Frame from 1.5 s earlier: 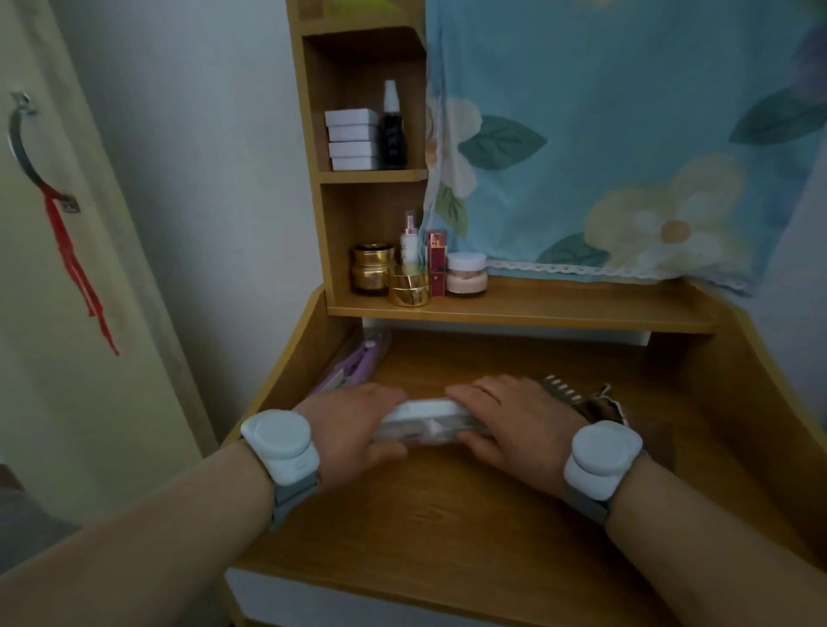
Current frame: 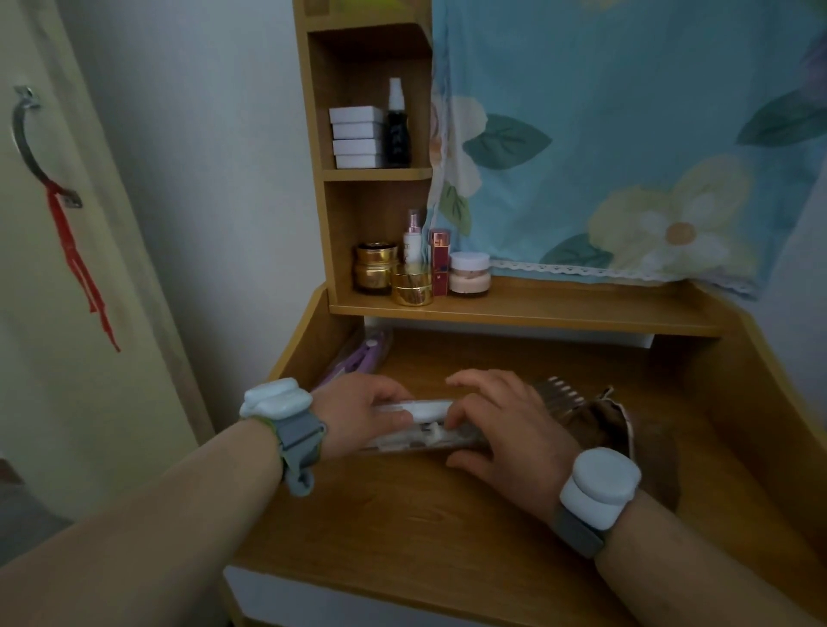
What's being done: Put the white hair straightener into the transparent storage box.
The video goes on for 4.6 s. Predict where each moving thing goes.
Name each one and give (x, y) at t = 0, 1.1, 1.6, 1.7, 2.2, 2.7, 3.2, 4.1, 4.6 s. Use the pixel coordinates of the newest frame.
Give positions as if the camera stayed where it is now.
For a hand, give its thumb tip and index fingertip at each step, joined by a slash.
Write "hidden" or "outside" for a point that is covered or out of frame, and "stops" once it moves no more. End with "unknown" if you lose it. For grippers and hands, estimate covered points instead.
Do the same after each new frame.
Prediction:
left hand: (414, 409)/(421, 399) (426, 444)/(431, 404) (408, 437)/(417, 386) (408, 440)/(416, 396) (430, 448)/(430, 381) (419, 438)/(412, 421) (418, 425)/(419, 411) (417, 418)/(428, 400) (418, 409)/(431, 404)
right hand: (442, 455)/(432, 418) (436, 445)/(432, 386) (446, 431)/(439, 391) (445, 436)/(430, 380) (448, 428)/(428, 389) (450, 420)/(429, 387) (447, 414)/(428, 392) stops

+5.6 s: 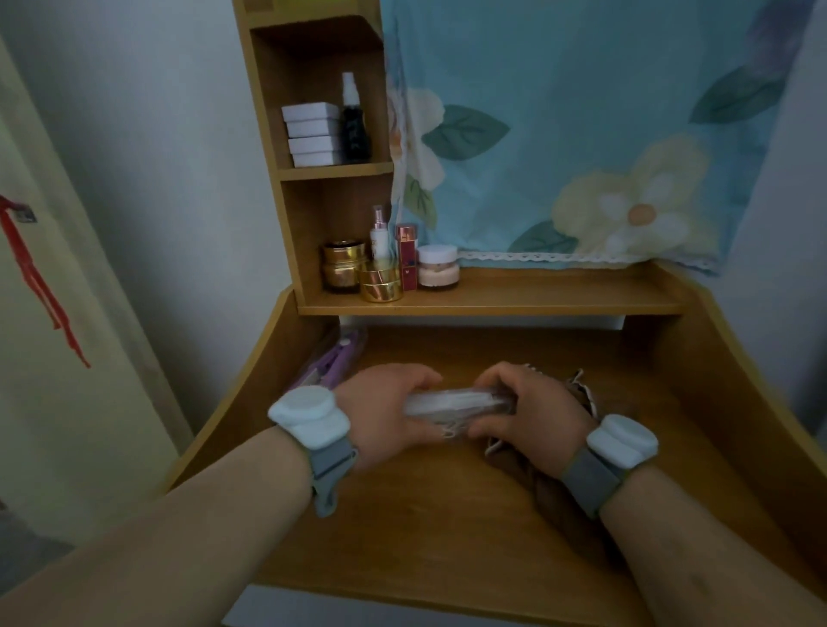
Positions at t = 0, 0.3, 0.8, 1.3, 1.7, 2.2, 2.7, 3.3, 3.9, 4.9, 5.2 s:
transparent box with white hair straightener: (433, 410) (435, 414) (427, 414) (415, 411) (416, 408) (433, 404) (430, 409) (443, 406) (437, 405) (432, 393) (421, 385)
left hand: (446, 421)/(448, 365) (452, 421)/(462, 382) (457, 397)/(466, 379) (466, 420)/(476, 371) (467, 436)/(469, 365) (474, 423)/(468, 364) (460, 399)/(463, 363) (479, 408)/(466, 372) (466, 385)/(462, 375) (420, 412)/(419, 374) (403, 402)/(407, 365)
right hand: (463, 425)/(467, 386) (465, 442)/(464, 383) (463, 425)/(465, 391) (466, 421)/(469, 388) (463, 418)/(466, 388) (479, 381)/(474, 370) (467, 408)/(472, 374) (476, 382)/(466, 372) (479, 405)/(473, 377) (484, 400)/(481, 366) (481, 372)/(468, 350)

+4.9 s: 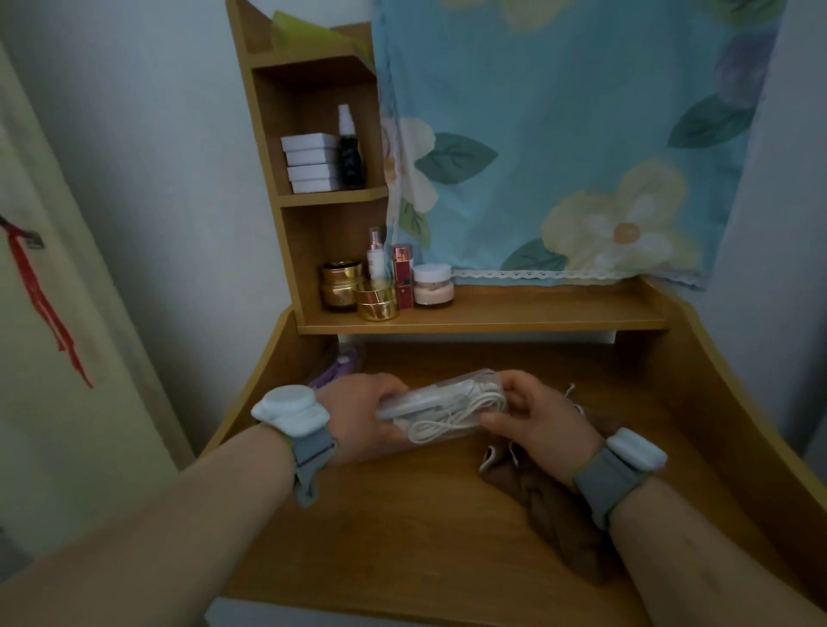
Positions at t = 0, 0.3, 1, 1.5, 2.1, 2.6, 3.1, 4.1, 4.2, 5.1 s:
transparent box with white hair straightener: (428, 410) (406, 405) (424, 406) (346, 397) (333, 393) (353, 396) stops
brown cloth: (556, 498) (556, 498) (556, 498) (556, 498) (556, 498) (556, 498) (562, 492) (602, 438) (581, 414) (500, 457)
small pack of cotton swabs: (525, 394) (525, 394) (525, 394) (525, 394) (525, 394) (525, 394) (525, 394) (476, 401) (434, 398) hidden
left hand: (416, 428)/(416, 391) (399, 419)/(403, 383) (325, 416)/(344, 359) (313, 424)/(323, 397) (334, 426)/(336, 384) (339, 423)/(342, 382) (454, 420)/(457, 402) (491, 435)/(488, 410) (451, 426)/(443, 403) (453, 353)/(461, 369)
right hand: (477, 416)/(474, 383) (473, 390)/(461, 368) (435, 397)/(433, 412) (356, 388)/(375, 412) (341, 412)/(358, 385) (359, 402)/(385, 376) (506, 447)/(524, 400) (618, 380)/(619, 361) (600, 362)/(614, 353) (548, 448)/(572, 446)

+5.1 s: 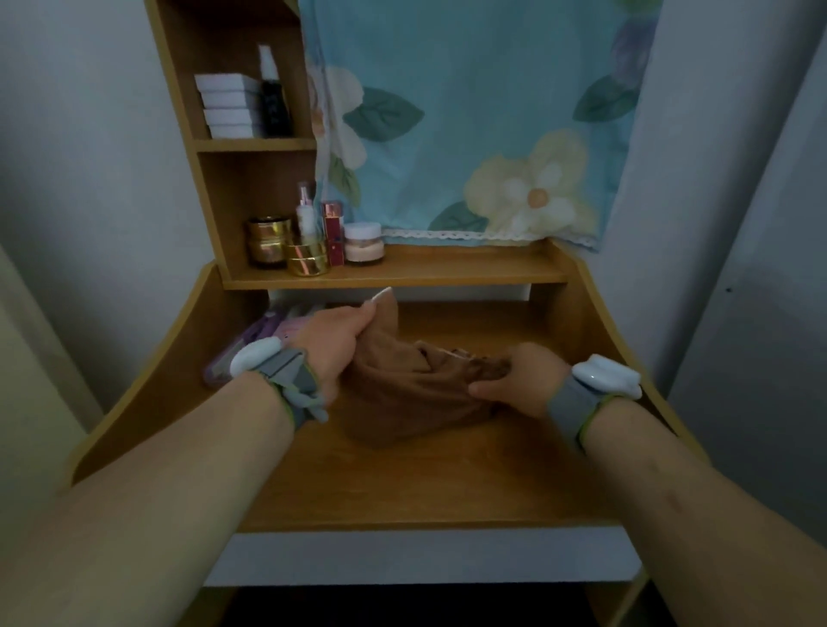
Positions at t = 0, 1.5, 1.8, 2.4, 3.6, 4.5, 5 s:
brown cloth: (416, 385) (386, 353) (402, 404) (399, 401) (298, 426) (411, 249) (415, 240)
left hand: (379, 302)/(387, 316) (263, 313)/(270, 299) (262, 366)/(273, 360) (281, 418)/(298, 424) (270, 341)/(277, 379) (347, 283)/(358, 290) (357, 306)/(362, 307)
right hand: (463, 384)/(484, 383) (479, 283)/(482, 311) (479, 398)/(485, 358) (515, 296)/(509, 323) (284, 349)/(288, 369) (418, 223)/(415, 226) (414, 261)/(413, 244)

